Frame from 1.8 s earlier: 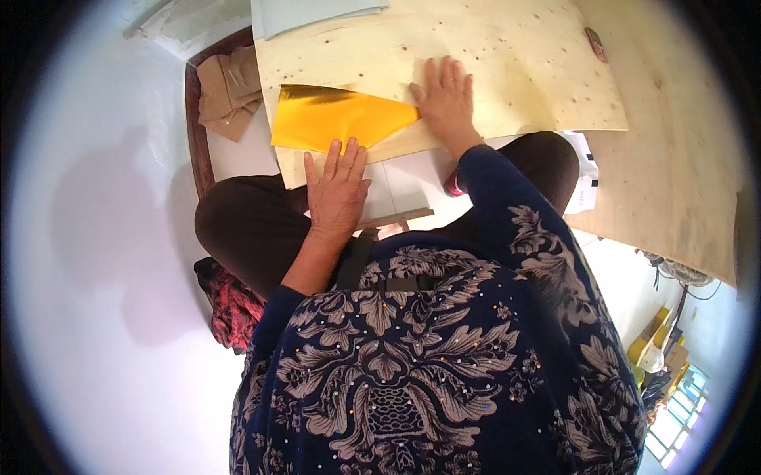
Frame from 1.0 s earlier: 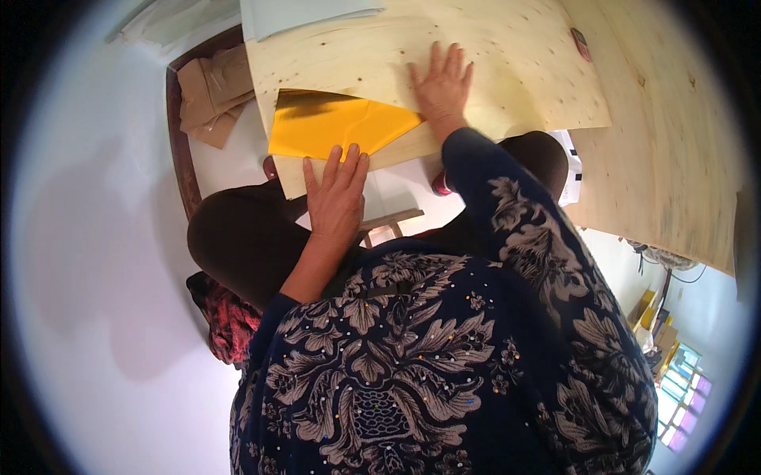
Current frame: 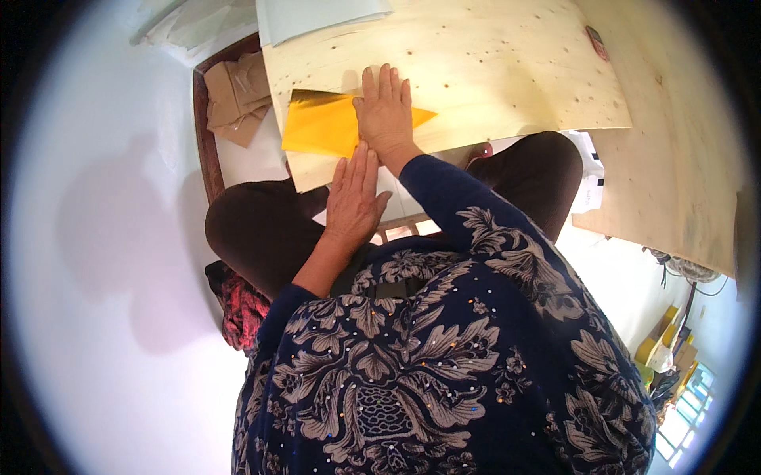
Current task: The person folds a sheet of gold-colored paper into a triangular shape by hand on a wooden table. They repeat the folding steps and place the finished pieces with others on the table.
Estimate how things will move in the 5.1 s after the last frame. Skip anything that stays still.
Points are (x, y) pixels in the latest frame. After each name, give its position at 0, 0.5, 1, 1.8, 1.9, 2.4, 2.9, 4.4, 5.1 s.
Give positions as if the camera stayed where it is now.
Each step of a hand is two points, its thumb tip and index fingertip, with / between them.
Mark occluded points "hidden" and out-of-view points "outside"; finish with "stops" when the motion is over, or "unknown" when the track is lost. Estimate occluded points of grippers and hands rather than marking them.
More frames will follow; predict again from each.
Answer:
gold foil paper sheet: (339, 121) (346, 123) (349, 121) (348, 119) (349, 119) (353, 121) (351, 114) (359, 132) (332, 138)
left hand: (389, 195)/(377, 150) (380, 196)/(376, 156) (373, 195)/(375, 159) (368, 189)/(370, 195) (368, 185)/(373, 191) (354, 178)/(351, 158) (354, 174)/(368, 146) (316, 153)/(308, 149) (311, 135)/(296, 114)
right hand: (355, 98)/(369, 68) (432, 64)/(447, 41) (385, 147)/(393, 105) (434, 150)/(418, 134) (437, 150)/(421, 132) (431, 156)/(418, 127) (435, 154)/(411, 133) (428, 122)/(421, 117) (324, 137)/(319, 105)

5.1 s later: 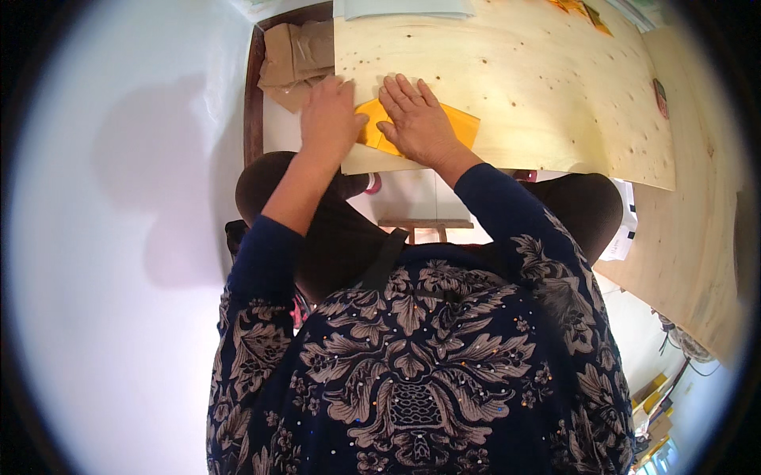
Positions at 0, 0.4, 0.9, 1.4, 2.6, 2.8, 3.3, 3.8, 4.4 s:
gold foil paper sheet: (388, 126) (388, 128) (418, 123) (413, 128) (434, 123) (430, 117) (429, 116) (434, 118) (494, 160)
left hand: (367, 118)/(356, 93) (390, 141)/(366, 108) (420, 142)/(383, 108) (406, 155)/(380, 118) (464, 156)/(454, 149) (457, 136)/(446, 139) (453, 153)/(438, 139) (448, 152)/(431, 147) (477, 150)/(457, 140)
right hand: (380, 123)/(383, 90) (383, 124)/(384, 89) (423, 104)/(425, 75) (414, 132)/(417, 99) (483, 137)/(480, 128) (486, 131)/(481, 122) (472, 134)/(477, 135) (477, 133)/(481, 131) (532, 139)/(531, 141)

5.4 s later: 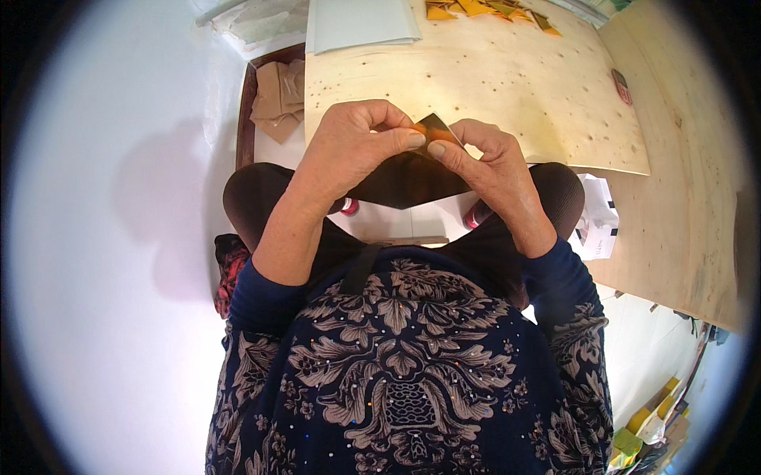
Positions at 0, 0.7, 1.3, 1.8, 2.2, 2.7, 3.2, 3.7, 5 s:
gold foil paper sheet: (410, 172) (326, 56) (378, 120) (381, 125) (384, 124) (384, 128) (386, 118) (387, 123) (389, 127)
left hand: (418, 139)/(406, 138) (362, 86)/(359, 81) (406, 170)/(407, 162) (406, 169)/(408, 161) (407, 165)/(408, 162) (406, 164)/(406, 162) (400, 127)/(391, 132) (391, 112)/(389, 122) (400, 113)/(394, 120)
right hand: (430, 148)/(439, 155) (411, 76)/(403, 67) (382, 147)/(380, 126) (410, 149)/(411, 125) (428, 139)/(426, 116) (422, 112)/(428, 87) (427, 111)/(427, 101) (412, 121)/(419, 122) (411, 121)/(416, 125)

